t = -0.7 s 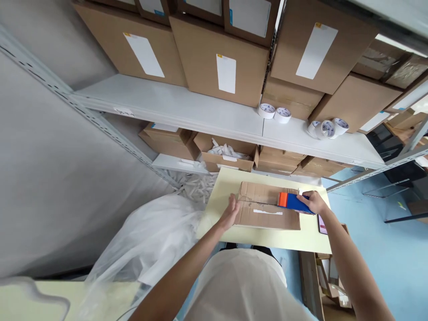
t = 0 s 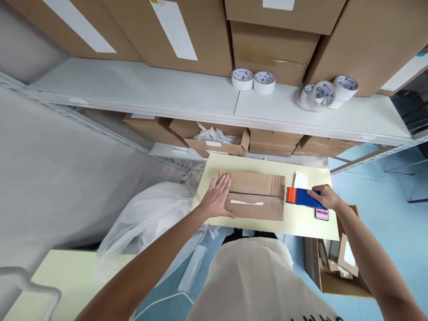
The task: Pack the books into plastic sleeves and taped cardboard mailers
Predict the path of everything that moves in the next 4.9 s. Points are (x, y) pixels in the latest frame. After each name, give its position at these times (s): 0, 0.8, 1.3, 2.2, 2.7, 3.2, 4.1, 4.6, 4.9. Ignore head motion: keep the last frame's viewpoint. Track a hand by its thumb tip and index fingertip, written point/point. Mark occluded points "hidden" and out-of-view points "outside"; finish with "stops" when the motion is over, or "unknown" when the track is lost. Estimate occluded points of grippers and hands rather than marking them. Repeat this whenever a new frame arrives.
brown cardboard mailer box: (253, 195) (242, 195) (241, 189) (247, 190) (238, 198) (243, 182) (234, 190) (230, 195) (230, 195)
blue and orange tape dispenser: (304, 197) (309, 199) (293, 195) (300, 211) (300, 211) (300, 211) (300, 211) (301, 214) (301, 219)
left hand: (235, 217)/(231, 180) (284, 220)/(281, 189) (294, 221)/(288, 193) (213, 188)/(223, 188) (208, 190)/(209, 187) (213, 191)/(213, 184) (243, 193)/(238, 178) (299, 200)/(297, 192) (301, 198)/(295, 200)
right hand: (302, 190)/(315, 199) (311, 192)/(320, 202) (295, 196)/(299, 199) (269, 221)/(280, 192) (267, 190)/(268, 188) unknown

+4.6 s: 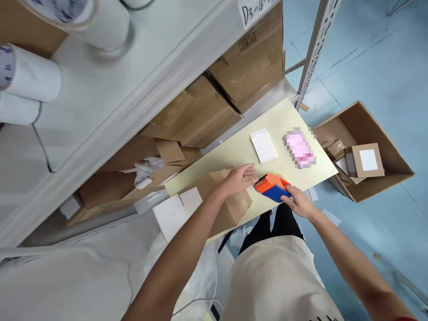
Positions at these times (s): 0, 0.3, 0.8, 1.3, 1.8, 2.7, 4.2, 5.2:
brown cardboard mailer box: (201, 207) (201, 207) (201, 207) (203, 210) (201, 209) (212, 209) (211, 193) (201, 185)
blue and orange tape dispenser: (273, 188) (275, 195) (272, 198) (264, 221) (260, 224) hidden (252, 183) (249, 225)
left hand: (258, 179)/(256, 166) (261, 173)/(256, 179) (262, 184)/(258, 188) (236, 189)/(233, 193) (242, 208)/(242, 195) (207, 167)/(205, 160) (207, 186)/(194, 168) (213, 185)/(196, 162)
right hand: (278, 194)/(278, 194) (281, 198)/(280, 202) (279, 200)/(280, 207) (267, 215)/(267, 230) (263, 217)/(261, 233) unknown

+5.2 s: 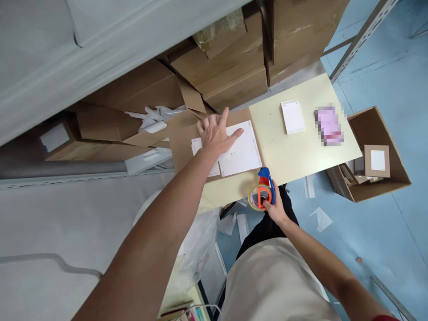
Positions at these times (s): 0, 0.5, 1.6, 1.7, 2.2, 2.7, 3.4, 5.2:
brown cardboard mailer box: (215, 145) (225, 149) (209, 144) (207, 147) (208, 146) (210, 145) (210, 145) (226, 170)
blue and orange tape dispenser: (263, 191) (264, 129) (259, 130) (258, 130) (272, 182) (262, 186) (171, 200) outside
left hand: (239, 137)/(227, 108) (248, 130)/(237, 95) (247, 154)/(233, 120) (255, 159)/(248, 124) (257, 157)/(250, 126) (199, 183)/(202, 164) (134, 256)/(158, 209) (180, 187)/(176, 176)
right hand: (264, 200)/(271, 177) (268, 136)/(262, 117) unknown

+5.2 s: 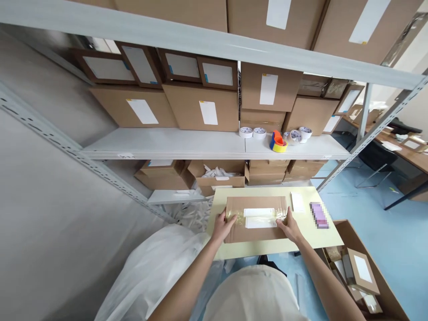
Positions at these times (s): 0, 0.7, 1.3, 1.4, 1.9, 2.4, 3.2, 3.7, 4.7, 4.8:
brown cardboard mailer box: (257, 218) (259, 214) (253, 212) (255, 210) (258, 210) stops
white shipping label: (298, 202) (298, 202) (298, 202) (298, 202) (296, 201) (296, 201) (302, 195) (283, 190) (284, 189) (290, 190)
left hand: (235, 215)/(230, 210) (241, 208)/(234, 208) (277, 210)/(274, 198) (285, 209)/(283, 197) (303, 210)/(302, 209) (299, 206)/(296, 209) (306, 197)/(295, 189) (301, 193)/(302, 192) (290, 178)/(288, 182) (294, 178)/(291, 183)
right hand: (277, 218)/(287, 206) (274, 211)/(284, 198) (280, 213)/(282, 199) (289, 211)/(290, 200) (300, 213)/(294, 209) (303, 208)/(302, 213) (308, 197)/(306, 200) (297, 197)/(296, 198) (303, 200)/(300, 193) (304, 197)/(302, 185)

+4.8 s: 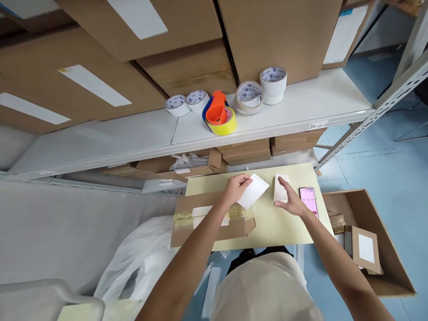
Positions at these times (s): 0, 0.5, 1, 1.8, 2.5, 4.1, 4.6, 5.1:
white shipping label: (253, 191) (230, 217) (141, 318) (134, 300) (173, 283) (163, 230) (149, 257) (144, 264)
left hand: (254, 179)/(252, 182) (214, 236)/(219, 230) outside/(146, 315) outside/(137, 313) (157, 298)/(177, 286) (82, 265)/(80, 270) unknown
right hand: (272, 202)/(276, 179) (231, 230)/(246, 208) outside/(138, 318) (132, 317)/(135, 306) (171, 293)/(170, 284) (163, 251)/(179, 245) (160, 281)/(176, 274) (137, 272)/(153, 271)

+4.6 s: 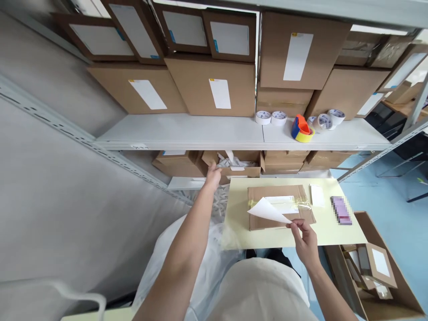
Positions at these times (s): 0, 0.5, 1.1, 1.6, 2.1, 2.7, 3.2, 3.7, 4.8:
brown cardboard mailer box: (280, 206) (280, 206) (280, 206) (280, 206) (280, 206) (280, 206) (280, 206) (280, 206) (294, 212)
white shipping label: (269, 211) (272, 212) (280, 212) (282, 205) (280, 202) (278, 204) (281, 203) (281, 203) (299, 214)
right hand: (292, 222)/(290, 226) (277, 213)/(276, 220) (295, 213)/(293, 212) (296, 202)/(293, 202) (292, 200)/(288, 199) (291, 202)/(288, 201) (284, 215)/(283, 200) (288, 217)/(288, 203) (322, 213)/(325, 209)

